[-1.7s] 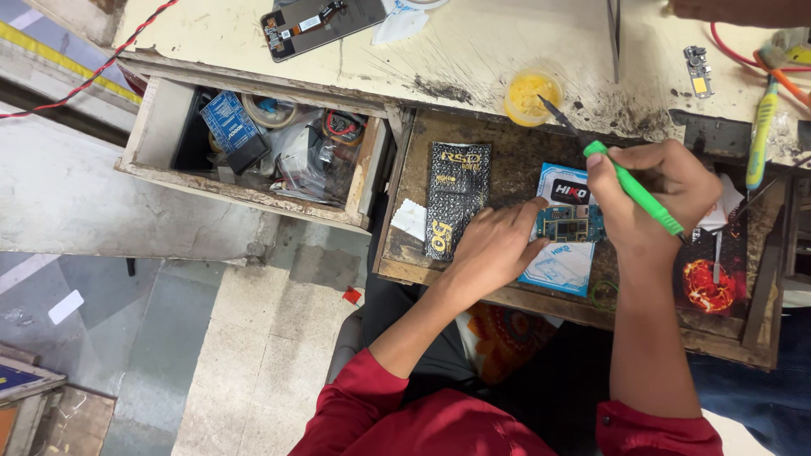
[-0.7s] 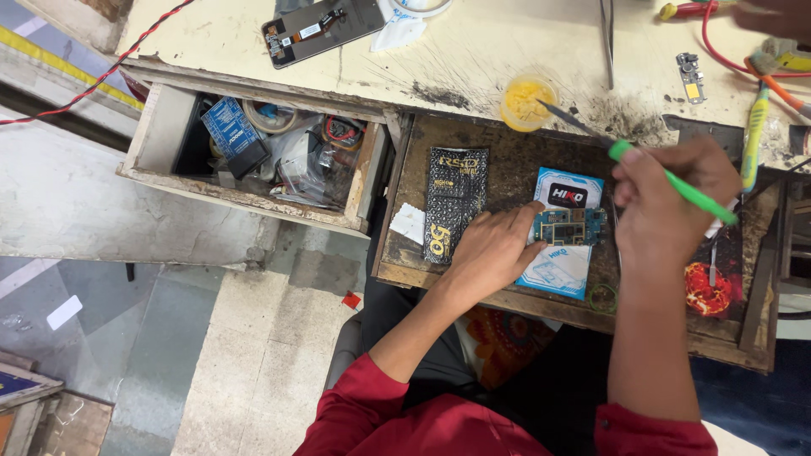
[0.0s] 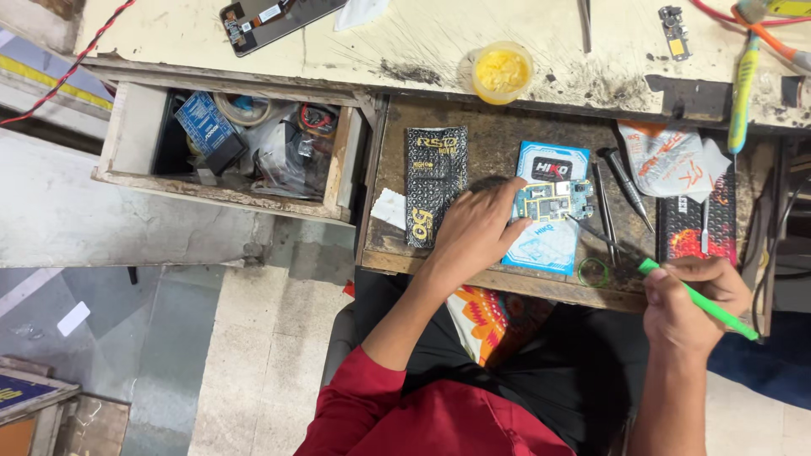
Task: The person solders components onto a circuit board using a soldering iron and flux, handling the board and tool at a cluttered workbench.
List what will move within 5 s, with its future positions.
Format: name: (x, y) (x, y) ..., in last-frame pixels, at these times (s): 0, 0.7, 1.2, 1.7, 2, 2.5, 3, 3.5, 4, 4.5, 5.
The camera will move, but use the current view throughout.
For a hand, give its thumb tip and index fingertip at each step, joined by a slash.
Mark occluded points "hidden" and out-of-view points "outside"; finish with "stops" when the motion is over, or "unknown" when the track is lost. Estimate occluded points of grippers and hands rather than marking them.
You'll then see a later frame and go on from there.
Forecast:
green-handled soldering iron: (669, 279) (653, 275) (647, 279) (648, 278) (648, 278) (646, 278) (650, 275) stops
right hand: (663, 272)/(676, 289) (643, 272)/(658, 277) (634, 280)/(650, 282) (635, 278)/(651, 282) (635, 277)/(650, 280) (636, 276)/(651, 278) (639, 275)/(655, 277) stops

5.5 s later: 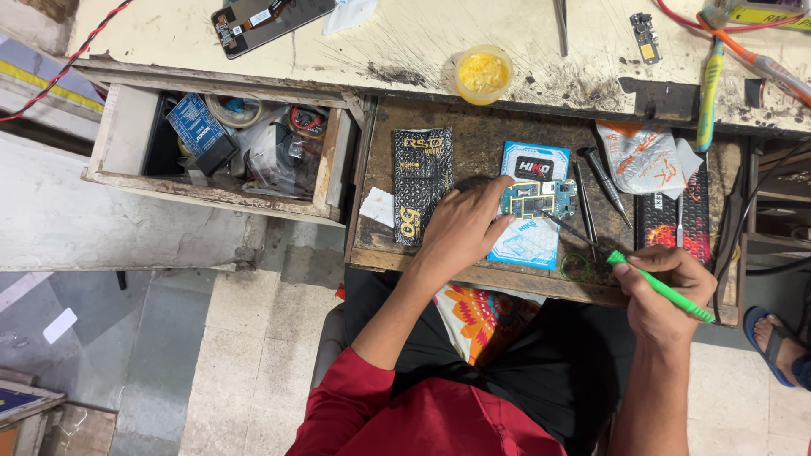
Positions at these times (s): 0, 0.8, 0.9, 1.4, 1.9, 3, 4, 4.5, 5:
right hand: (622, 267)/(636, 270) (621, 267)/(634, 270) (623, 267)/(635, 270) (630, 257)/(642, 271) (629, 254)/(641, 266) (635, 252)/(647, 267) (635, 254)/(648, 268) (628, 256)/(642, 265) (606, 273)/(622, 276)

